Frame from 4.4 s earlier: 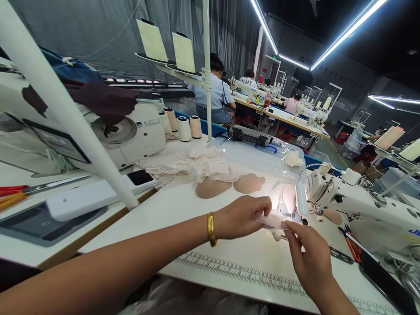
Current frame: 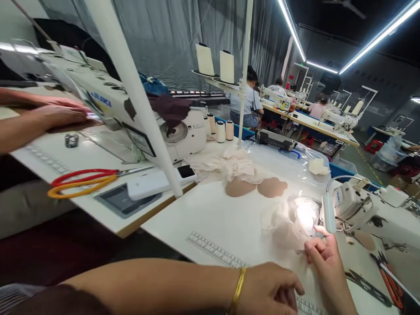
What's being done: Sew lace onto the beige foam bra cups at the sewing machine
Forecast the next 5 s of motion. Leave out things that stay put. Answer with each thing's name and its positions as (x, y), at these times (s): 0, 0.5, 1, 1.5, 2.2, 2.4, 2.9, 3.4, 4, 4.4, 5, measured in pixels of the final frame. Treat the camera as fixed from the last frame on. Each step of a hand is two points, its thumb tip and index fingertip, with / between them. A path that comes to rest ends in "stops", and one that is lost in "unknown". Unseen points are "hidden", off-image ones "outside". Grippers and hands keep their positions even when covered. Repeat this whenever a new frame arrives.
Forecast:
beige foam cup covered with lace: (285, 227) (273, 236) (287, 252) (294, 252) (298, 247) (298, 246) (299, 247) (294, 236) (305, 258) (311, 259) (314, 251)
left hand: outside/(311, 297) (270, 224)/(272, 217) (287, 248)/(292, 236) (285, 226)/(286, 230) (292, 232)/(290, 229) (292, 228)/(292, 223) (294, 232)/(291, 224) (297, 217)/(292, 214) (285, 248)/(287, 258) (291, 250)/(295, 260) (293, 245)/(298, 253)
right hand: (308, 238)/(313, 227) (292, 225)/(290, 216) (300, 251)/(309, 226) (306, 252)/(316, 233) (306, 253)/(315, 231) (306, 252)/(316, 232) (307, 251)/(315, 233) (304, 257)/(316, 237) (316, 240)/(313, 248) (324, 246)/(312, 243) (327, 243)/(314, 237)

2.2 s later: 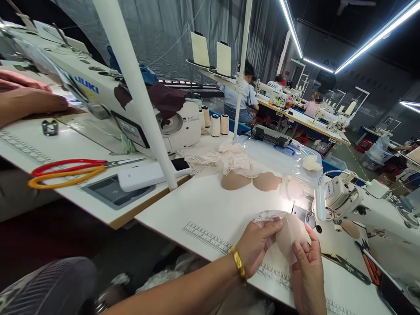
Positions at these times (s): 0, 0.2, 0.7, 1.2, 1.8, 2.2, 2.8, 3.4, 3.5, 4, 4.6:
beige foam cup covered with lace: (291, 236) (291, 236) (292, 236) (288, 226) (297, 247) (302, 247) (305, 241) (304, 234) (305, 233) (304, 227) (303, 221)
left hand: (286, 221)/(284, 220) (287, 218)/(286, 215) (288, 221)/(285, 215) (290, 209)/(287, 206) (279, 238)/(281, 247) (284, 240)/(288, 249) (286, 236)/(290, 242) (289, 227)/(290, 230) (289, 224)/(290, 226) (283, 222)/(290, 225) (284, 218)/(295, 226)
right hand: (299, 241)/(307, 223) (298, 240)/(308, 224) (299, 240)/(307, 225) (296, 245)/(308, 228) (308, 230)/(305, 238) (315, 236)/(304, 234) (318, 234)/(306, 228) (318, 233)/(308, 229) (319, 233)/(308, 229) (318, 235)/(308, 236) (323, 227)/(316, 220)

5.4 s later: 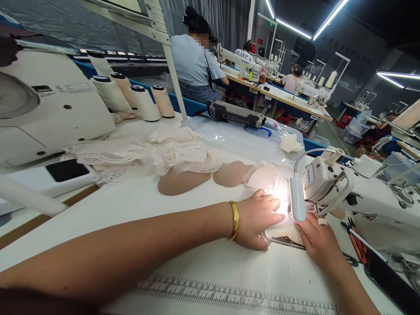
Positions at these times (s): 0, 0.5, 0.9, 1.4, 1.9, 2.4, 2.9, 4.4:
beige foam cup covered with lace: (283, 225) (287, 227) (290, 227) (286, 221) (287, 222) (288, 223) (288, 222) (283, 198)
left hand: (265, 248)/(274, 226) (264, 235)/(272, 230) (262, 218)/(274, 226) (267, 211)/(277, 220) stops
right hand: (303, 226)/(295, 228) (305, 230)/(305, 239) (302, 224)/(293, 229) (297, 224)/(292, 214) (305, 220)/(303, 219) (306, 218)/(304, 216) (306, 219)/(304, 219) (295, 223)/(290, 219)

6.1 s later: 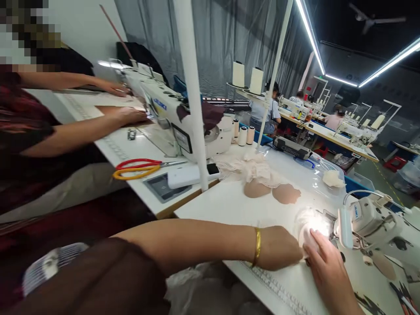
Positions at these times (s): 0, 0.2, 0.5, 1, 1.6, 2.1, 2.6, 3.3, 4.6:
beige foam cup covered with lace: (308, 233) (250, 306) hidden hidden hidden hidden hidden hidden hidden
sheer cream lace piece: hidden hidden hidden hidden (296, 236) (303, 272) (300, 266) (297, 258) (301, 259)
sheer cream lace piece: hidden hidden hidden hidden hidden hidden hidden (263, 275) (254, 193)
pile of cream lace pieces: (248, 169) (248, 169) (246, 169) (247, 173) (260, 176) (240, 160) stops
black thread snips: (369, 305) (369, 305) (369, 305) (369, 305) (369, 305) (369, 305) (384, 314) (400, 314) (400, 314)
left hand: (291, 258)/(286, 261) (240, 290)/(239, 301) (268, 200)/(269, 192) (284, 213)/(288, 217) (257, 164)/(263, 165) (286, 253)/(304, 222) unknown
right hand: (312, 260)/(304, 248) (284, 290)/(275, 288) unknown

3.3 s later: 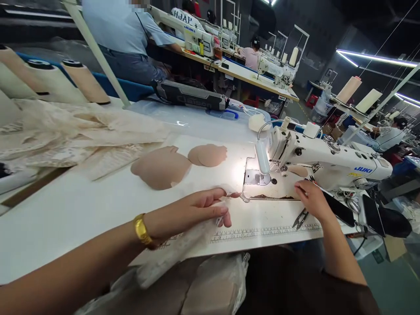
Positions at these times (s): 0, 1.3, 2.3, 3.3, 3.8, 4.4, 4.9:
beige foam bra cup: (210, 155) (210, 155) (210, 155) (207, 152) (228, 203) (233, 174) (246, 188)
sheer cream lace piece: (223, 210) (231, 207) (230, 215) (223, 206) (236, 209) (230, 174) (238, 184)
sheer cream lace piece: (167, 254) (110, 180) stops
left hand: (233, 208)/(239, 201) (207, 207)/(216, 194) (224, 204)/(232, 186) (208, 155)/(212, 156) (223, 195)/(217, 195) (210, 167)/(214, 167) (241, 190)/(239, 196)
right hand: (295, 188)/(291, 191) (281, 207)/(282, 194) (238, 200)/(236, 193) (241, 191)/(244, 195) (239, 190)/(241, 192) (254, 189)/(249, 189) (262, 192)/(249, 193)

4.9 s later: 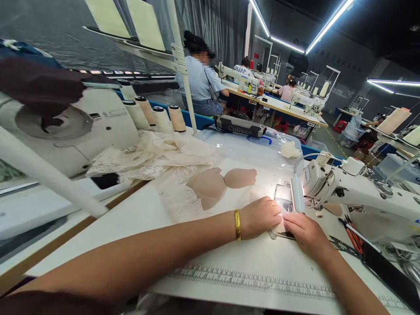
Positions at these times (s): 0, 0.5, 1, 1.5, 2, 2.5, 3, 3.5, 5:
beige foam bra cup: (276, 219) (279, 218) (280, 217) (283, 211) (282, 209) (282, 204) (277, 217) (254, 255) (270, 244)
sheer cream lace piece: (269, 213) (265, 209) (264, 207) (269, 196) (268, 196) (271, 191) (276, 217) (252, 239) (263, 233)
left hand: (272, 220)/(269, 227) (273, 219)/(271, 226) (279, 224)/(275, 225) (284, 217)/(282, 216) (283, 212)/(280, 213) (277, 206)/(280, 213) (273, 217)/(281, 218) (261, 231)/(264, 223) (265, 223)/(270, 224)
right hand: (293, 227)/(278, 225) (296, 230)/(284, 227) (296, 229)/(287, 229) (297, 222)/(291, 221) (298, 223)/(289, 222) (298, 221)/(290, 218) (287, 221)/(285, 211) (267, 261)/(267, 239) (279, 243)/(289, 220)

